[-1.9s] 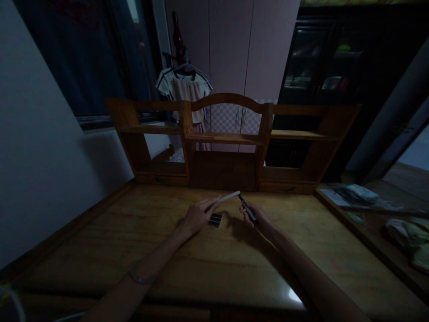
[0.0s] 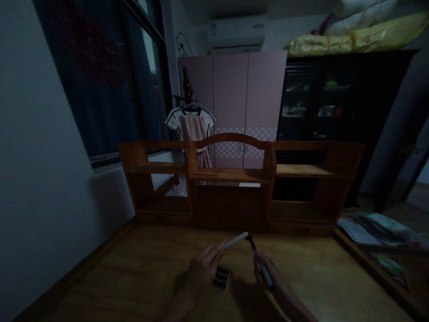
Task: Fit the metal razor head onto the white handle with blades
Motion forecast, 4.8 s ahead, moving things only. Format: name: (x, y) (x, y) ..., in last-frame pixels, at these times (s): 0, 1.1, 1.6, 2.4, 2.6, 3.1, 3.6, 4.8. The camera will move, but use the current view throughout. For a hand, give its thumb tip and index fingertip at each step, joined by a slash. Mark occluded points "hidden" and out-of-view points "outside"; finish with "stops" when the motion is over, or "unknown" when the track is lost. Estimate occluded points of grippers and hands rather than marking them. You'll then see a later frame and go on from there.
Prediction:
long white cleaning brush: (230, 243) (224, 236) (231, 248) (223, 240) (229, 250) (227, 249) (234, 255) (226, 246)
razor with white handle and dark head: (259, 261) (254, 267) (255, 266) (255, 268) (253, 265) (253, 268) (255, 272) (251, 282)
left hand: (222, 254)/(226, 240) (213, 249)/(220, 234) (221, 258)/(228, 245) (214, 250)/(220, 242) (220, 258)/(227, 248) (219, 258)/(225, 246) (221, 262)/(227, 249) (218, 256)/(222, 245)
right hand: (259, 252)/(257, 268) (253, 254)/(247, 261) (254, 255)/(247, 262) (253, 259)/(248, 267) (252, 258)/(248, 263) (253, 260)/(246, 265) (252, 264)/(248, 266) (247, 275)/(245, 274)

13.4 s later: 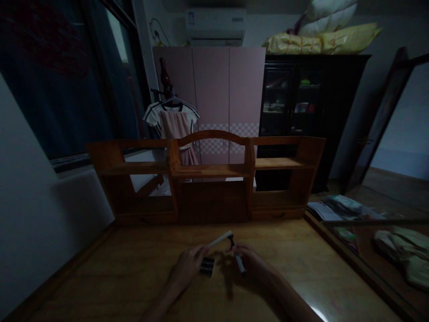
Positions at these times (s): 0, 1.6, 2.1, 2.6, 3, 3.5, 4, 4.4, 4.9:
left hand: (205, 248)/(209, 251) (203, 247)/(206, 250) (207, 249)/(205, 262) stops

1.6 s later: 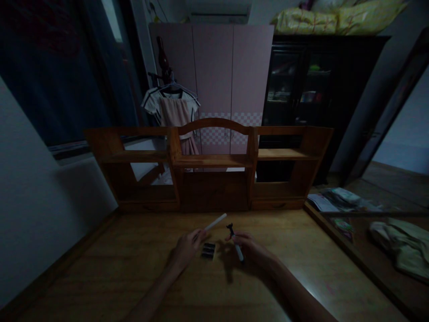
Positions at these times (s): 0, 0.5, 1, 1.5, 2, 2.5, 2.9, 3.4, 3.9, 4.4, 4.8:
left hand: (205, 233)/(208, 236) (208, 235)/(206, 247) (207, 234)/(203, 247) (207, 234)/(204, 247) (208, 234)/(204, 248) (208, 235)/(203, 248) (208, 235)/(204, 248) stops

